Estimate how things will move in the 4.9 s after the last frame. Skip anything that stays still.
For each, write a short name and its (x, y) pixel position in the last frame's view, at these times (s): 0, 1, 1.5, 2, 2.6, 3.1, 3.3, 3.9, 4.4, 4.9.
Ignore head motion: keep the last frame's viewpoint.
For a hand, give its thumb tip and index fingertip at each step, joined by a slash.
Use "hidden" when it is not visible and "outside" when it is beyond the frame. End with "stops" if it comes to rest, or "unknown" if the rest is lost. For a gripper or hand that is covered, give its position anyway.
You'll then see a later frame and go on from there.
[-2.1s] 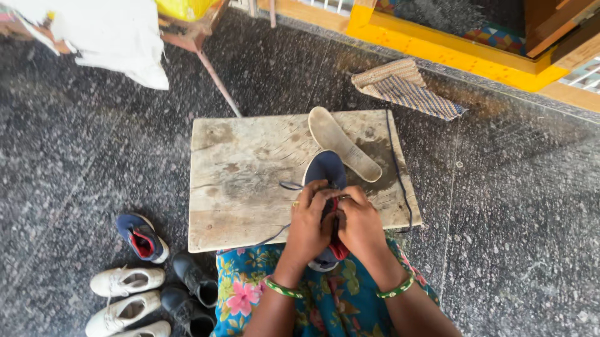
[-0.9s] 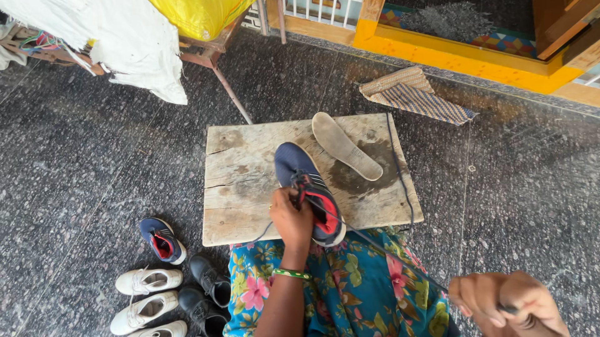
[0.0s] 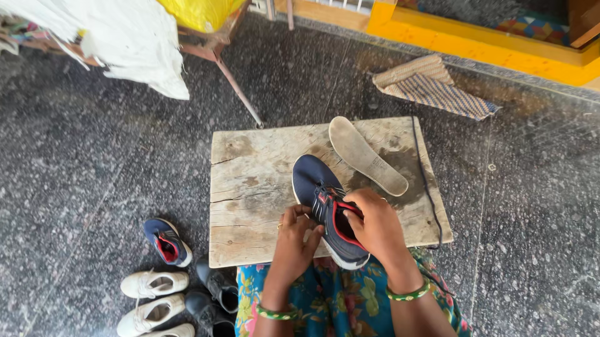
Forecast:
navy sneaker with red lining: (330, 212) (329, 214) (310, 227) (313, 229) (313, 229) (315, 228) (314, 228) (316, 235) (321, 232) (321, 232)
dark blue shoelace: (321, 201) (266, 237) (309, 207) (308, 211) (315, 208) (320, 204) (321, 206) (324, 222) (344, 232) (494, 274)
left hand: (321, 229)/(315, 228) (169, 249)/(168, 234) (309, 232)/(310, 209) (303, 229)/(311, 216) (312, 226)/(318, 214) (320, 219)/(318, 215) (319, 217)/(318, 215) (322, 217)/(321, 216) (292, 193)/(316, 205) (292, 191)/(317, 205)
right hand: (344, 213)/(346, 199) (346, 218)/(342, 203) (330, 234)/(333, 230) (333, 234)/(333, 225) (334, 234)/(337, 226) (336, 230)/(334, 226) (338, 236)/(335, 231) (331, 230)/(336, 230) (376, 240)/(374, 242) outside

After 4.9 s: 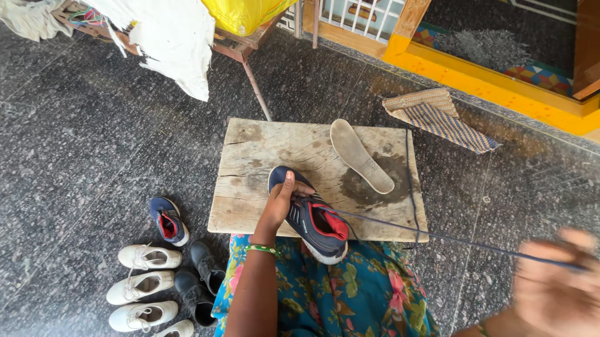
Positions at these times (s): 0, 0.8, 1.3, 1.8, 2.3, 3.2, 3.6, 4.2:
navy sneaker with red lining: (308, 214) (307, 209) (305, 210) (305, 206) (307, 208) (306, 224) (288, 195) (302, 196)
dark blue shoelace: (431, 234) (392, 214) stops
left hand: (288, 173)/(308, 192) (291, 181)/(309, 190) (287, 183)/(308, 193) (271, 181)/(296, 180) (286, 180)/(274, 164) (293, 187)/(288, 174) (248, 192)/(245, 185) (273, 213)/(263, 195)
right hand: (580, 277)/(562, 273) (334, 225)/(339, 220) (330, 217)/(335, 210) (335, 217)/(340, 213) (333, 208)/(336, 205) (320, 261)/(324, 254) (326, 232)/(331, 209) (319, 215)/(335, 185)

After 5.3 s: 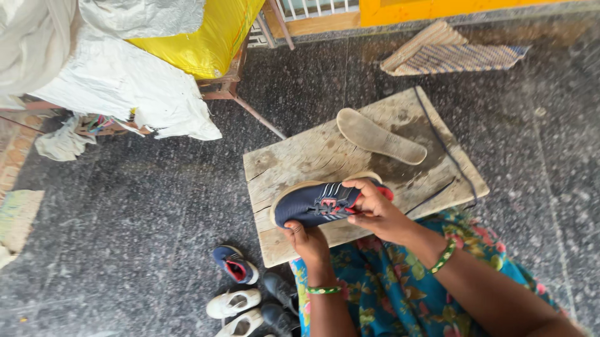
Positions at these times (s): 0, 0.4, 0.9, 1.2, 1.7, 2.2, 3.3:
left hand: (286, 222)/(283, 206) (288, 214)/(288, 200) (291, 207)/(296, 196) (293, 207)/(298, 196) stops
right hand: (350, 218)/(344, 184) (368, 210)/(362, 191) (369, 214)/(371, 209) (369, 213)/(370, 207) (371, 204)/(370, 202) (369, 202)/(369, 200) (366, 205)/(368, 204)

